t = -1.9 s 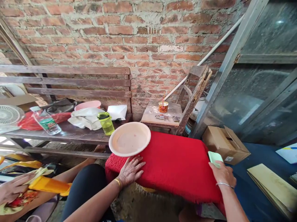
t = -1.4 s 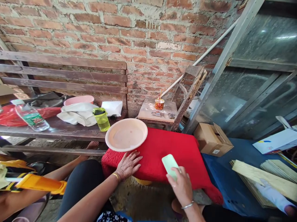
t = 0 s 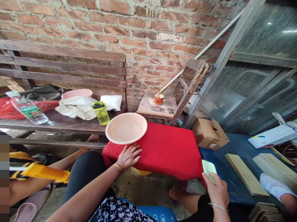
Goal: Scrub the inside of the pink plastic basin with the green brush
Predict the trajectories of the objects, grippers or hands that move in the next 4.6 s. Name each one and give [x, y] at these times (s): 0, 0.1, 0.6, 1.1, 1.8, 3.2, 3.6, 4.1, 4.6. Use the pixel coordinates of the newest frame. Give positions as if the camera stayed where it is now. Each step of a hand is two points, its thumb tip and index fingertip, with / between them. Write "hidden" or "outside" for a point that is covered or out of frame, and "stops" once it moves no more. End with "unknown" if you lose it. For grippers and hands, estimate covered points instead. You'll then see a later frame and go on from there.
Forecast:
light green scrub brush: [209, 170] [210, 167] [197, 163] [192, 164] [194, 172] [215, 167] [177, 163] [128, 157] [152, 153]
left hand: [139, 156]/[142, 150] [139, 156]/[142, 150] [140, 156]/[142, 150] [140, 156]/[142, 150] [139, 155]/[142, 150] [138, 155]/[141, 150] [136, 159]/[140, 152] [105, 135]/[109, 134] [113, 134]/[114, 133]
right hand: [205, 171]/[208, 173] [205, 169]/[208, 171] [192, 165]/[198, 169] [186, 166]/[191, 168] [190, 177]/[195, 178] [210, 167]/[212, 169] unknown

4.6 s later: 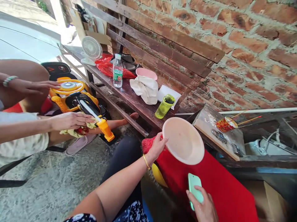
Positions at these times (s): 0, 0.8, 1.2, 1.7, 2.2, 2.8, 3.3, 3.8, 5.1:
light green scrub brush: [195, 188] [184, 176] [216, 208] [189, 176] [192, 170] [184, 165] [188, 168] outside hidden
left hand: [169, 137]/[166, 134] [168, 137]/[166, 134] [169, 139]/[166, 134] [169, 134]/[168, 130] [172, 135]/[171, 128] [175, 135]/[172, 127] [171, 134]/[167, 130] [170, 136]/[166, 130] [169, 136]/[164, 132]
right hand: [190, 188]/[193, 186] [182, 181]/[185, 177] [211, 204]/[215, 208] [184, 177]/[186, 176] [187, 168]/[191, 169] [179, 165]/[183, 167] [184, 166]/[188, 169] [231, 216]/outside unknown

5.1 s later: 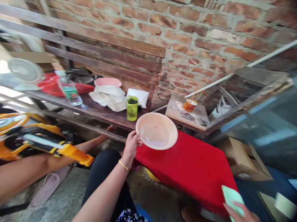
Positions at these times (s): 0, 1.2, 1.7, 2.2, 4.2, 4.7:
light green scrub brush: hidden hidden hidden [197, 153] hidden [229, 164]
left hand: [141, 133]/[138, 132] [148, 138]/[144, 131] [147, 140]/[144, 130] [143, 142]/[141, 134] [158, 155]/[154, 151] [166, 171]/[171, 165]

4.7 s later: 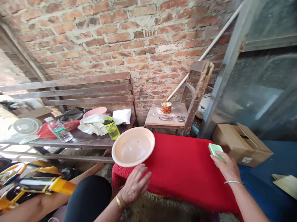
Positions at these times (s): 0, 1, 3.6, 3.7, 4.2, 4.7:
light green scrub brush: [217, 153] [223, 153] hidden [161, 152] [169, 163] [202, 179]
left hand: [145, 179]/[149, 172] [155, 183]/[160, 170] [150, 189]/[151, 179] [150, 186]/[151, 178] [146, 183]/[142, 183] [153, 186]/[150, 184]

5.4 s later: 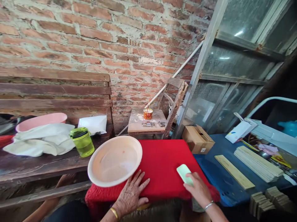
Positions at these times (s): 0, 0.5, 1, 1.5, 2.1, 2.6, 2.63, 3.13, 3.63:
light green scrub brush: [185, 175] [200, 174] [215, 174] [186, 172] [174, 162] [194, 159] [190, 159] [201, 161] [188, 155]
left hand: [145, 199]/[149, 179] [142, 194]/[147, 180] [139, 190]/[145, 178] [139, 191]/[146, 178] [142, 192]/[146, 178] [143, 194]/[146, 178] [143, 195]/[146, 178] [143, 195]/[147, 178] [146, 197]/[148, 178]

